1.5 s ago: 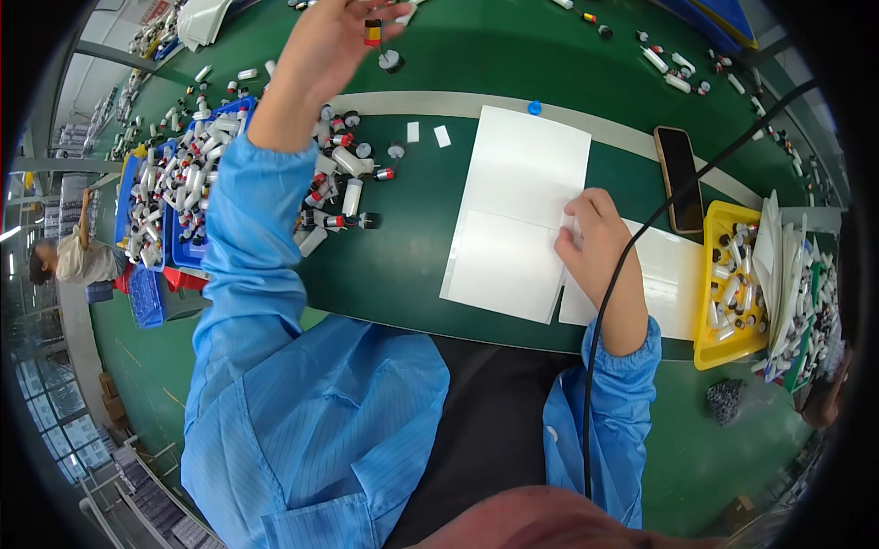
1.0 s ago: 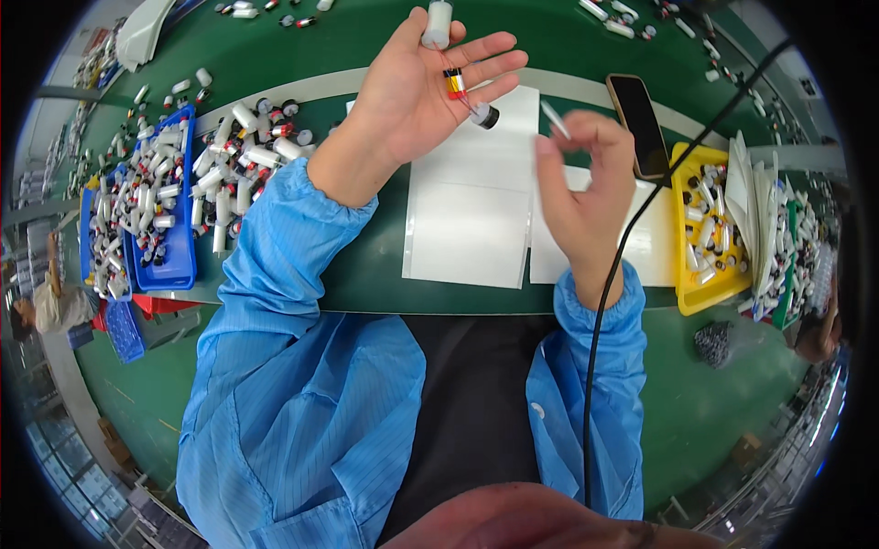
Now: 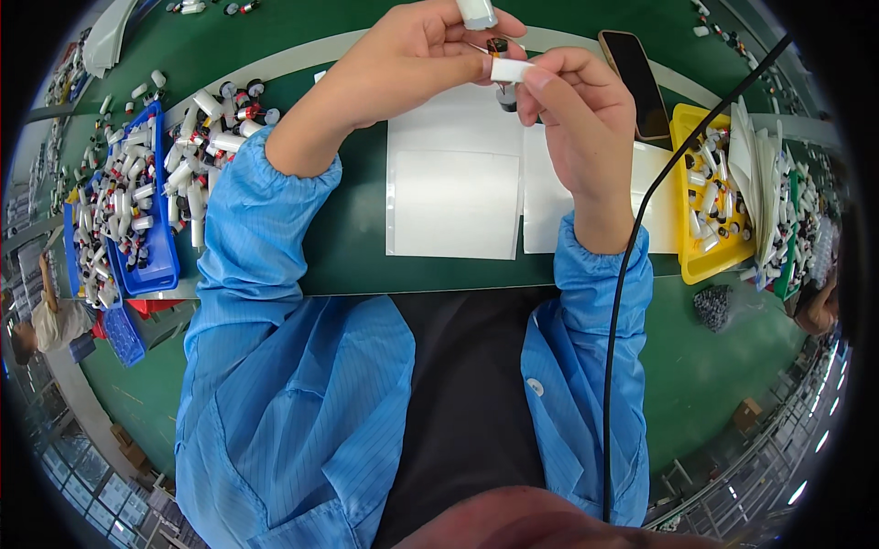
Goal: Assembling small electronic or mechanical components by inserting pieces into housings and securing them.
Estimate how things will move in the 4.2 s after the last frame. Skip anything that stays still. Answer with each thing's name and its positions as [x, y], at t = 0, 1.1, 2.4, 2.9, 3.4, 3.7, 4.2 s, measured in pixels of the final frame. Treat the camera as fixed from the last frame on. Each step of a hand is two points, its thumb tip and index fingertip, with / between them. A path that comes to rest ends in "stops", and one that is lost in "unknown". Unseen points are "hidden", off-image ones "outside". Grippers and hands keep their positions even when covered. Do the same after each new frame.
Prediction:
white cartridge with wired battery and black cap: [493, 44] [461, 113] hidden hidden hidden hidden hidden
white cartridge with wired battery and black cap: hidden outside outside outside [186, 106] hidden hidden
left hand: [494, 62]/[521, 36] [470, 127]/[517, 93] outside outside [205, 126]/[189, 99] [260, 3]/outside outside
right hand: [539, 78]/[533, 65] [518, 111]/[472, 72] [496, 115]/[484, 100] [480, 118]/[475, 102] [473, 125]/[475, 109] [481, 104]/[488, 102] [524, 83]/[513, 69]

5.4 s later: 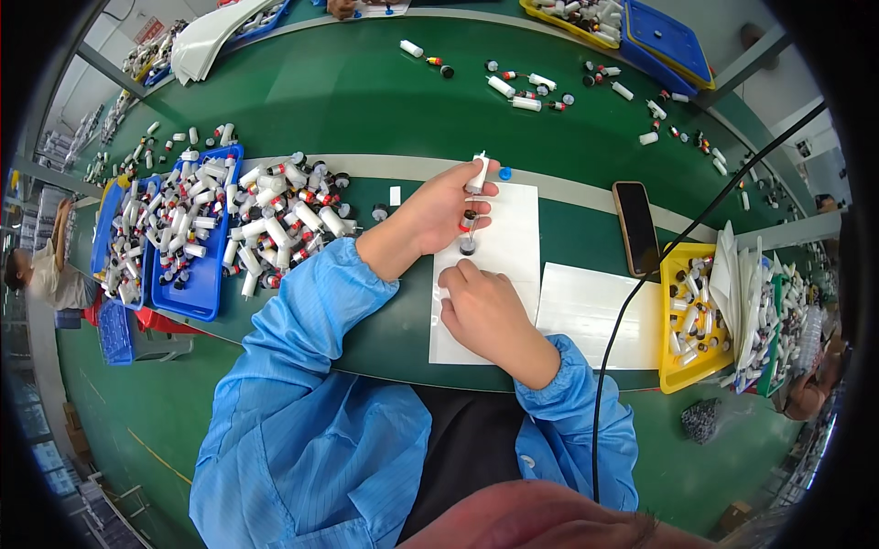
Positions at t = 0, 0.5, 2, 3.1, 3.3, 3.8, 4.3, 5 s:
white cartridge with wired battery and black cap: [474, 196] [480, 179] [497, 182] [498, 194] [492, 189] [277, 130] hidden hidden
white cartridge with wired battery and black cap: [423, 56] [423, 56] [423, 56] [423, 56] [423, 56] [423, 56] [373, 45] [516, 181]
small white sticker: [445, 292] [530, 180] [525, 204] [517, 210] [520, 210] hidden hidden hidden
small white sticker: hidden hidden hidden hidden hidden [453, 289] [456, 300] [543, 192]
left hand: [479, 163]/[498, 172] [466, 143]/[504, 152] [512, 193]/[525, 181] [515, 211]/[525, 189] [514, 207]/[526, 186] [308, 78]/[298, 72] [368, 32]/[362, 47] [492, 156]/[524, 166]
right hand: [454, 304]/[454, 287] [486, 237]/[524, 202] [548, 209]/[541, 198] [531, 209]/[536, 191] [531, 206]/[520, 194] [463, 296]/[458, 283] [464, 304]/[470, 290] [500, 235]/[546, 209]

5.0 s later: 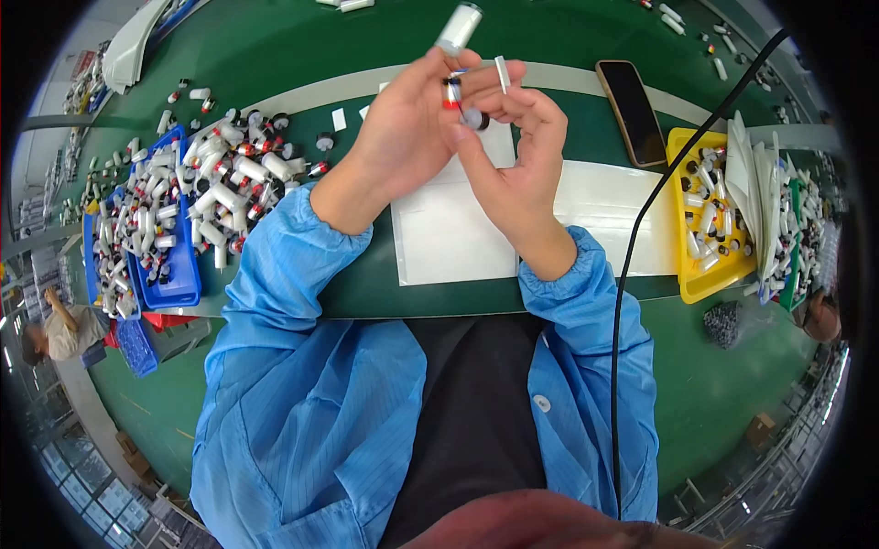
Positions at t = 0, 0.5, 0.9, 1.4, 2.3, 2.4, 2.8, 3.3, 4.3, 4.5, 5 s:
white cartridge with wired battery and black cap: [455, 62] [469, 64] [477, 80] [470, 82] [466, 113] [425, 108] [195, 48] hidden hidden hidden hidden
white cartridge with wired battery and black cap: outside outside outside outside outside outside outside outside [475, 61] [461, 57] [477, 74]
small white sticker: [503, 74] [525, 75] [502, 98] [490, 107] [501, 117] [469, 108] hidden hidden hidden hidden hidden
small white sticker: hidden hidden hidden hidden hidden hidden [429, 200] [432, 207] [537, 75] [527, 73] [524, 94]
left hand: [429, 44]/[472, 48] [477, 94]/[486, 56] [474, 99]/[494, 68] [475, 107]/[499, 77] [490, 102]/[502, 96] [450, 82]/[462, 74] [204, 58]/[198, 43] [268, 9]/outside [491, 108]/[501, 69] [487, 92]/[498, 59] [486, 103]/[506, 74]
right hand: [461, 133]/[511, 93] [491, 115]/[534, 88] [524, 106]/[520, 93] [514, 109]/[506, 101] [518, 109]/[495, 92] [491, 129]/[480, 113] [439, 208]/[440, 196] [445, 207]/[447, 192] [499, 116]/[541, 87] [496, 116]/[537, 87] [551, 111]/[541, 100]

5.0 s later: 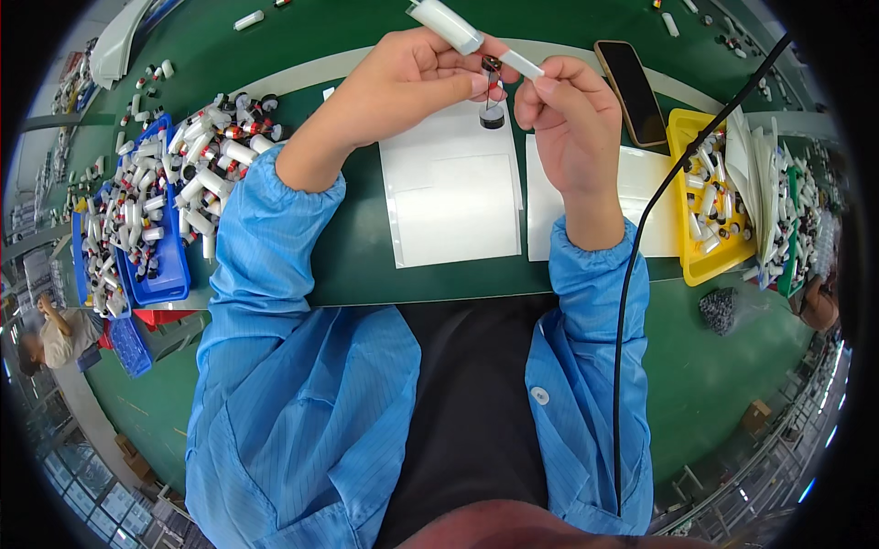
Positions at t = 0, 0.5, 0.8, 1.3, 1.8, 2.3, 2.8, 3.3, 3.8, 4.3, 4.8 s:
white cartridge with wired battery and black cap: [257, 16] [257, 16] [257, 16] [257, 16] [257, 16] [212, 30] outside [463, 47] [464, 31] [483, 49] [470, 54]
small white sticker: [522, 65] [498, 84] [494, 83] [499, 85] hidden hidden hidden hidden hidden hidden hidden
small white sticker: hidden hidden hidden hidden hidden [442, 174] [452, 161] [527, 34] [546, 48] [491, 82] [492, 79]
left hand: [481, 76]/[501, 46] [478, 83]/[503, 61] [483, 86]/[503, 62] [489, 88]/[516, 75] [176, 39]/[167, 33] [219, 49]/[213, 37] outside [448, 10]/[502, 32] [478, 62]/[495, 30] [477, 82]/[503, 58] [491, 91]/[503, 68]
right hand: [550, 83]/[540, 71] [524, 87]/[515, 82] [515, 85]/[508, 79] [518, 76]/[524, 65] [451, 117]/[449, 111] [448, 179]/[447, 167] [440, 170]/[456, 128] [484, 98]/[531, 55] [525, 82]/[550, 60] [510, 84]/[510, 76] [506, 83]/[510, 72]

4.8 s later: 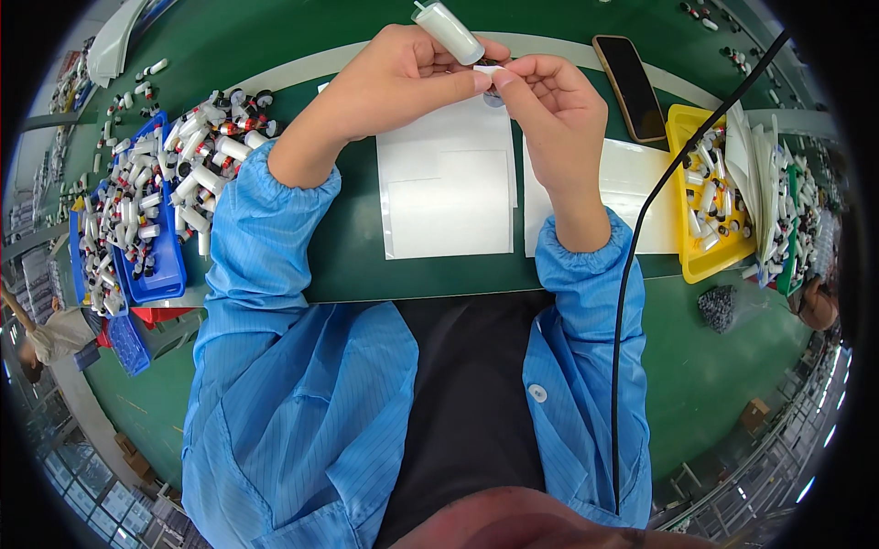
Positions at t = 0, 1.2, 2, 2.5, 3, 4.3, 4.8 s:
white cartridge with wired battery and black cap: [467, 48] [171, 71] hidden hidden hidden hidden hidden
white cartridge with wired battery and black cap: hidden hidden outside [435, 50] [427, 67] [467, 34] [475, 55]
small white sticker: hidden hidden [452, 175] [459, 171] [470, 134] [519, 60] [483, 82]
small white sticker: hidden hidden hidden hidden hidden [587, 21] [531, 25]
left hand: [487, 84]/[499, 61] [206, 28]/[200, 19] outside outside/[477, 19] [413, 17]/[452, 43] [479, 69]/[493, 33] [475, 81]/[499, 49]
right hand: [502, 76]/[506, 66] [487, 92]/[482, 74] [461, 178]/[465, 160] [470, 171]/[464, 160] [477, 139]/[482, 114] [514, 82]/[575, 32] [502, 84]/[537, 38]

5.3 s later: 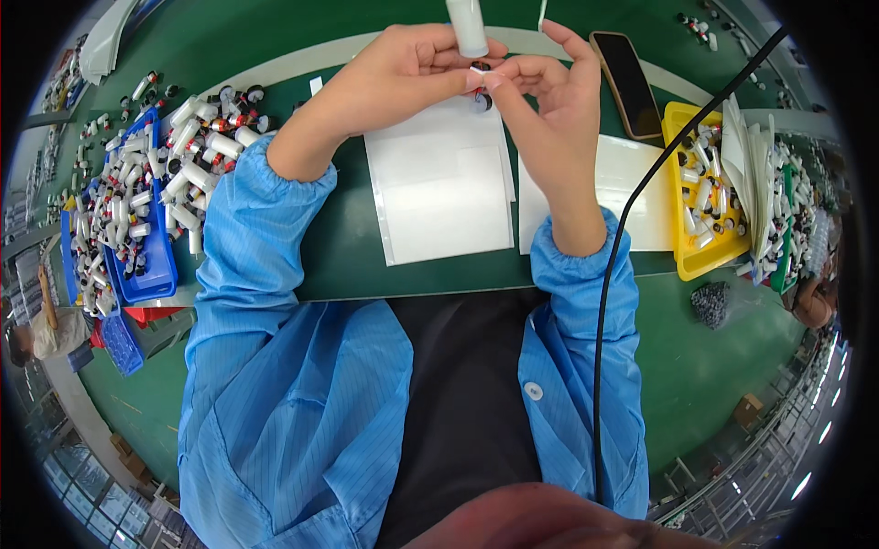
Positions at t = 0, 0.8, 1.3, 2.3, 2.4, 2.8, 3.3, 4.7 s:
white cartridge with wired battery and black cap: [472, 48] [213, 29] [213, 29] [213, 29] [213, 29] [213, 29] [213, 29] hidden
white cartridge with wired battery and black cap: hidden outside outside [464, 26] [464, 22] [467, 21] [469, 34] outside
small white sticker: [543, 14] [485, 65] [468, 64] [543, 36] [546, 36] [539, 34] [521, 64] hidden
left hand: [476, 78]/[499, 47] outside outside [467, 33]/[494, 23] [478, 48]/[491, 22] [484, 47]/[494, 9] [484, 58]/[503, 33] [217, 23]/outside
right hand: [487, 80]/[538, 28] [491, 81]/[499, 73] [477, 90]/[491, 75] [498, 78]/[549, 51] [503, 78]/[550, 53] [496, 81]/[534, 52] [528, 75]/[540, 55] [475, 81]/[481, 75]

